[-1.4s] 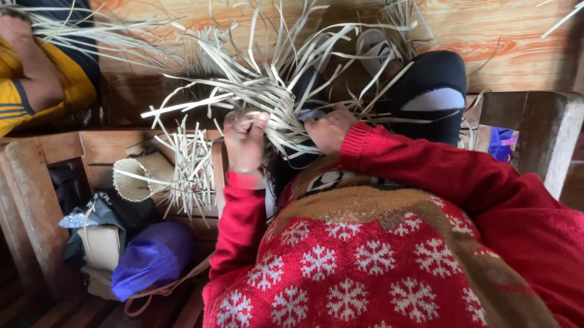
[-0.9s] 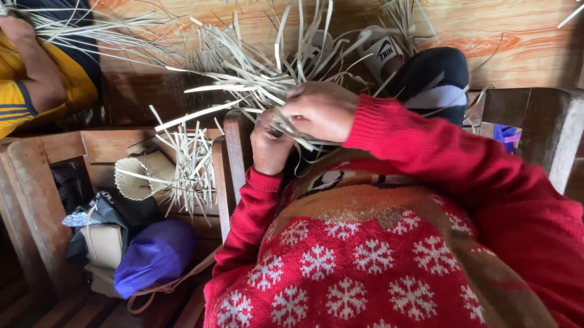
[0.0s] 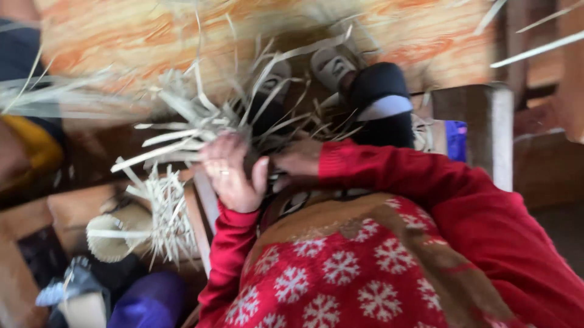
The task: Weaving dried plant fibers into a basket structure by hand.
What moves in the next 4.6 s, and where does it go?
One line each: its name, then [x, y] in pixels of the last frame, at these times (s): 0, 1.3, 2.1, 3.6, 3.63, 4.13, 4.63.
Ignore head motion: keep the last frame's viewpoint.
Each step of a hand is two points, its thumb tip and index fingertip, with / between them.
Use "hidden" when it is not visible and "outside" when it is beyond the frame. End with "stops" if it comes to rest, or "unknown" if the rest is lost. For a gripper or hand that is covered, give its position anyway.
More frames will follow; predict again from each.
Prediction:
partly woven basket with loose fiber ends: [224, 129] [217, 121] [201, 145] stops
long dried fiber strip: hidden [427, 87] [285, 79] [144, 132] [138, 136] [134, 141] [206, 196]
left hand: [268, 160]/[247, 143] [250, 138]/[242, 131] [260, 89]/[260, 99] [252, 107]/[252, 97] [236, 107]/[239, 105] outside [217, 225]/[226, 179]
right hand: [267, 189]/[272, 165] [421, 114]/[418, 114] [422, 82]/[427, 53] [298, 121]/[299, 130] [298, 123]/[300, 131] [308, 96]/[306, 98] [232, 188]/[227, 180]

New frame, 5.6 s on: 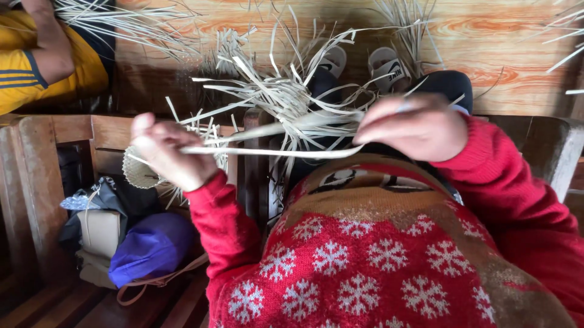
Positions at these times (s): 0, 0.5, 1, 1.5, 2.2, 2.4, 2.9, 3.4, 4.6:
partly woven basket with loose fiber ends: [287, 100] [287, 100] [289, 103] [289, 100] [290, 102] [291, 102] [292, 106] [300, 104] [317, 108]
long dried fiber strip: [269, 152] [287, 151] [289, 103] [287, 105] [298, 112] [300, 114] [299, 116] hidden hidden
left hand: [139, 139]/[142, 121] [279, 189]/[288, 195] [277, 109]/[271, 112] [284, 114]/[280, 106] [289, 126]/[292, 122] [295, 129]/[296, 124] [292, 129]/[290, 128] [313, 125]/[314, 123] [316, 119]/[314, 115]
right hand: [376, 139]/[365, 145] [312, 101]/[303, 108] [298, 85]/[292, 90] [300, 90]/[295, 82] [309, 104]/[309, 100] [310, 106]/[310, 100] [306, 103]/[308, 98] [312, 125]/[312, 120] [325, 133]/[326, 135]

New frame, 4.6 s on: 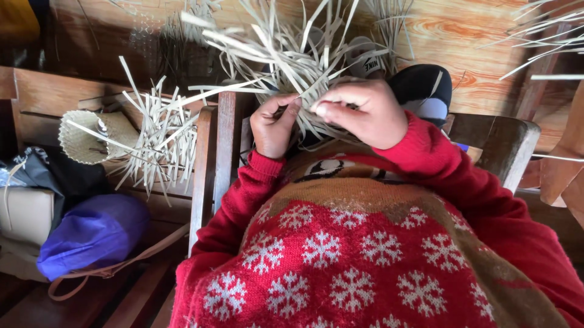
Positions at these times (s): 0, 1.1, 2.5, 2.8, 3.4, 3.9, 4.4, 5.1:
partly woven basket with loose fiber ends: [306, 87] [297, 86] [295, 83] [294, 83] [289, 79] [290, 87] stops
left hand: [301, 101]/[299, 96] [305, 110]/[302, 107] [299, 100]/[298, 104] [307, 106]/[298, 107] [298, 102]/[300, 112] [296, 101]/[294, 101] [298, 99]/[301, 100] [299, 102]/[297, 103]
right hand: [315, 114]/[315, 116] [306, 104]/[307, 106] [307, 118]/[310, 111] [311, 102]/[308, 100] [296, 93]/[307, 95] [311, 119]/[320, 115] [308, 110]/[317, 109] [302, 94]/[307, 91]

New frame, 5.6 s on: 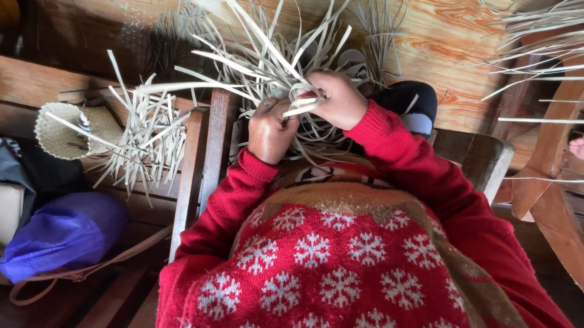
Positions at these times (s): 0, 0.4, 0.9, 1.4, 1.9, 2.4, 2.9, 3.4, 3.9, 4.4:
right hand: [295, 99]/[305, 102] [298, 136]/[311, 131] [297, 124]/[319, 143] [315, 109]/[311, 106] [296, 99]/[305, 97] [299, 100]/[305, 95] [303, 109]/[314, 108] [290, 103]/[295, 100] [307, 104]/[306, 100] [297, 125]/[311, 117]

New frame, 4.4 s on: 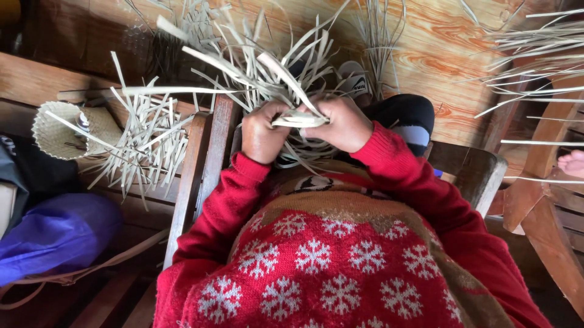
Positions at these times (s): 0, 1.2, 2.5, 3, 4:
partly woven basket with loose fiber ends: [283, 100] [285, 103] [283, 106] [283, 103] [288, 111]
right hand: [298, 134]/[313, 126] [302, 124]/[301, 118] [301, 116]/[297, 114] [300, 112]/[306, 109] [309, 139]/[316, 135]

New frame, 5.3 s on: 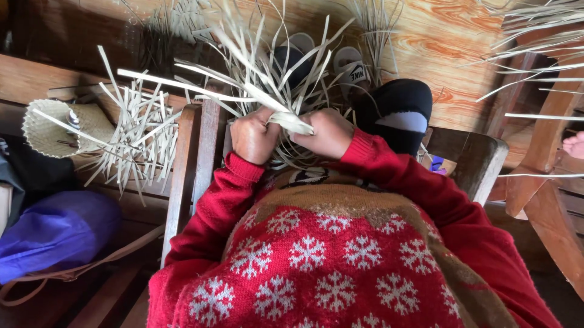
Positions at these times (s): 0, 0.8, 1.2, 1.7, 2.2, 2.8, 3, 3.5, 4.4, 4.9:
partly woven basket with loose fiber ends: [278, 108] [275, 103] [271, 101] [274, 102] [273, 105] [276, 94] [266, 93] [266, 89] [260, 80] [260, 86]
left hand: [277, 117]/[277, 115] [289, 129]/[283, 133] [289, 131]/[284, 132] [283, 118]/[281, 119] [285, 125]/[284, 123] [283, 89]/[288, 85] [245, 54]/[242, 48] [146, 47]/[83, 14] [298, 113]/[289, 89] [287, 124]/[275, 91]
right hand: [294, 137]/[301, 130] [292, 118]/[298, 113] [290, 111]/[295, 110] [291, 125]/[302, 114] [295, 127]/[301, 104] [282, 154]/[300, 134] [300, 144]/[316, 144] [303, 145]/[310, 104] [292, 128]/[296, 124] [461, 99]/[477, 84]

